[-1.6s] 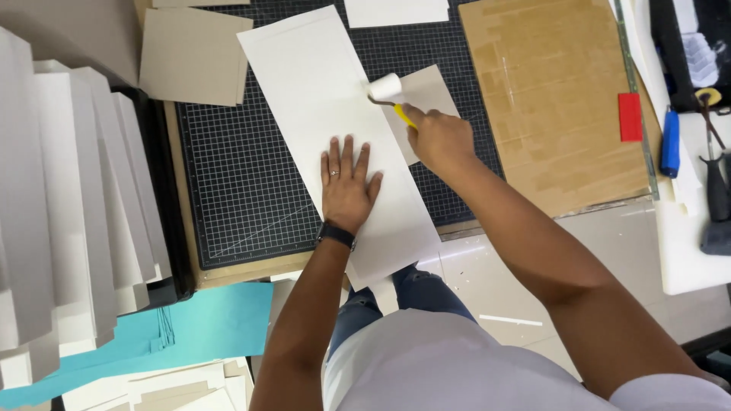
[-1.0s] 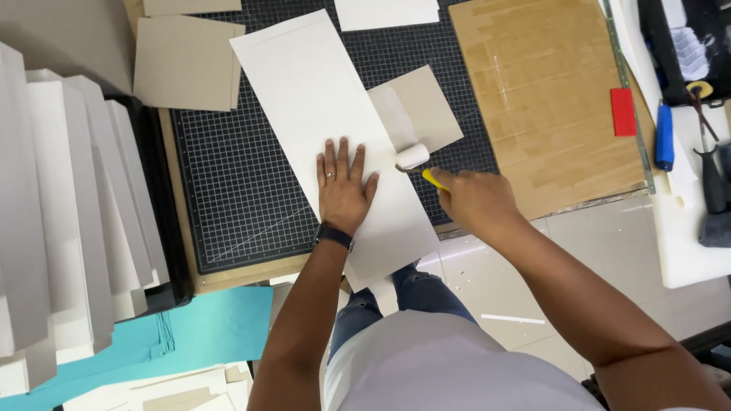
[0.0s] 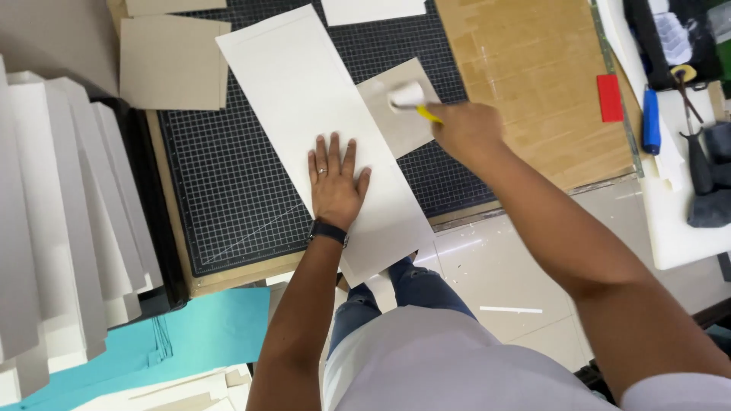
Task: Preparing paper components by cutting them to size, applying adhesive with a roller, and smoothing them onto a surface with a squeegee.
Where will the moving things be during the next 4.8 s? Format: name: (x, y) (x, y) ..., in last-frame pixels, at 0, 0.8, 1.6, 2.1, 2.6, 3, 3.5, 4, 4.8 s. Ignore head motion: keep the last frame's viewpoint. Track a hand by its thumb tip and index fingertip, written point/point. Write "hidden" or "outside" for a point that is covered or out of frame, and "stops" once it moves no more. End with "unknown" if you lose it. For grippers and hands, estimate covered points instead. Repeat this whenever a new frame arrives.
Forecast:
yellow-handled glue roller: (417, 107) (439, 83) (445, 56) (409, 65) (401, 67) (443, 50) (464, 41) (426, 125) (422, 135)
left hand: (369, 169)/(353, 140) (370, 168)/(355, 138) (366, 150)/(351, 138) (366, 152)/(351, 139) (367, 152)/(351, 140) (370, 149)/(353, 137) (371, 150)/(355, 137) stops
right hand: (440, 125)/(427, 111) (459, 100)/(445, 86) (471, 48)/(452, 45) (432, 54)/(417, 55) (425, 54)/(411, 56) (471, 37)/(452, 35) (493, 28)/(476, 23) (452, 116)/(437, 119) (448, 127)/(433, 128)

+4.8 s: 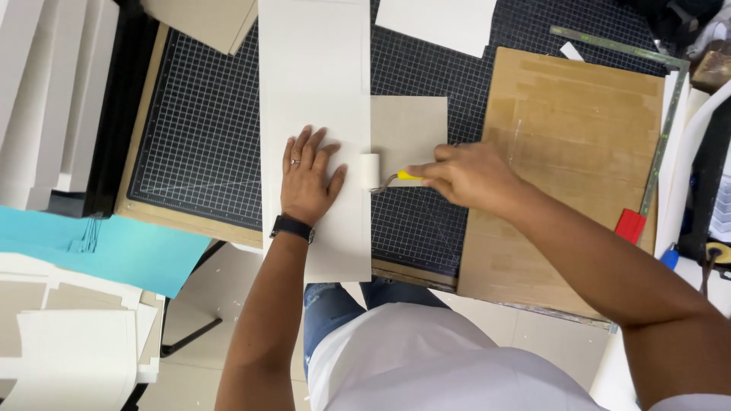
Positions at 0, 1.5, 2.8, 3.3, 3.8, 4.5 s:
yellow-handled glue roller: (396, 176) (488, 160) (426, 165) (379, 147) (366, 123) (364, 142)
right hand: (425, 182)/(412, 174) (519, 182)/(508, 164) (435, 195)/(439, 177) (387, 175)/(388, 158) (373, 149)/(377, 137) (370, 169)/(375, 155)

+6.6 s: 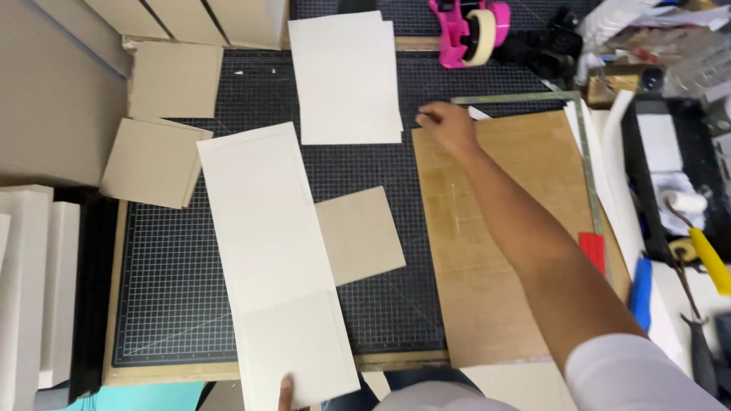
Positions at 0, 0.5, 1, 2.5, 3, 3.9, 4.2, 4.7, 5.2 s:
long white sheet with cardboard flap: hidden hidden (245, 261) (236, 239) stops
white paper sheet: (343, 79) (343, 78) (416, 63) (415, 245) (416, 355) (292, 302) (318, 319) (316, 303) (311, 302)
right hand: (419, 117)/(420, 109) (383, 67)/(392, 65) (459, 69)/(468, 66) (508, 259)/(507, 250) (399, 273)/(397, 256) (342, 241)/(345, 234) (339, 260)/(346, 259) (341, 234)/(352, 241) (338, 231)/(347, 241)

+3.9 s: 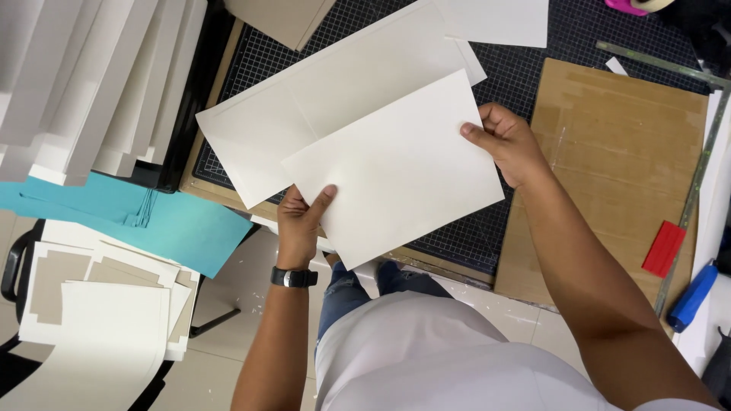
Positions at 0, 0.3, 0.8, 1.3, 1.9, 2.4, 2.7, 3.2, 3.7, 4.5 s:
white paper sheet: (396, 166) (401, 198) (393, 190) stops
left hand: (334, 184)/(325, 178) (343, 209)/(322, 198) (311, 193)/(314, 205) (306, 185)/(309, 197) stops
right hand: (462, 127)/(466, 123) (443, 150)/(446, 153) (433, 137)/(440, 147) (432, 133)/(437, 145) (435, 134)/(439, 145) stops

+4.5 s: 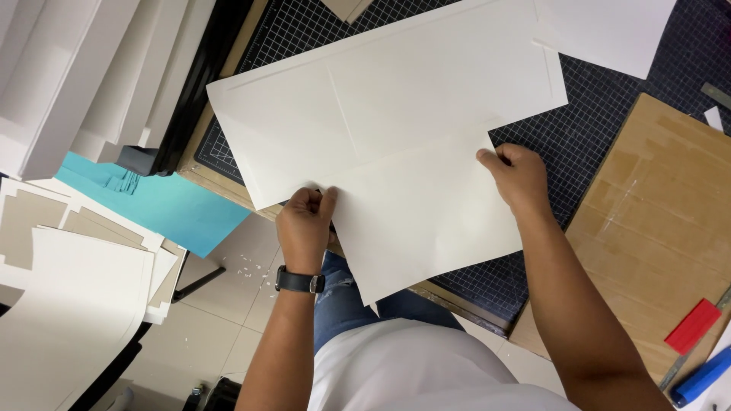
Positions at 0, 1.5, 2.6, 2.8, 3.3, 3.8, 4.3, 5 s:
red squeegee: (692, 326) hidden (598, 235) (422, 188) (420, 161) (377, 177) (398, 160) (363, 186)
left hand: (327, 192)/(324, 203) (455, 127)/(453, 125) (349, 196)/(351, 181) (350, 196)/(351, 178) (345, 200)/(347, 183) (344, 200)/(348, 181) (351, 210)/(346, 183) (350, 234)/(365, 220)
right hand: (486, 159)/(487, 172) (703, 274)/(730, 281) (630, 212)/(614, 211) (421, 190)/(435, 158) (417, 167)/(430, 142) (391, 175)/(402, 150) (405, 170)/(407, 142) (375, 189)/(383, 162)

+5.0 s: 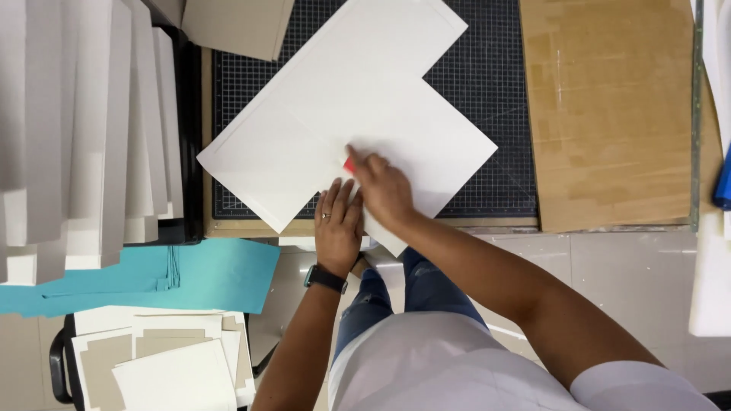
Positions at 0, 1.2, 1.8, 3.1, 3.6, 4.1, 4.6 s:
red squeegee: (351, 166) (423, 146) (428, 131) (375, 189) (400, 210) (436, 183) (442, 152)
left hand: (362, 209)/(366, 190) (362, 210)/(368, 193) (427, 186)/(432, 162) (447, 245)/(448, 218) (445, 251)/(444, 224) (442, 250)/(443, 225) (457, 205)/(446, 173)
right hand: (364, 168)/(358, 143) (424, 161)/(423, 139) (434, 132)/(420, 118) (386, 181)/(364, 181) (414, 210)/(390, 202) (444, 175)/(420, 179) (447, 146)/(428, 137)

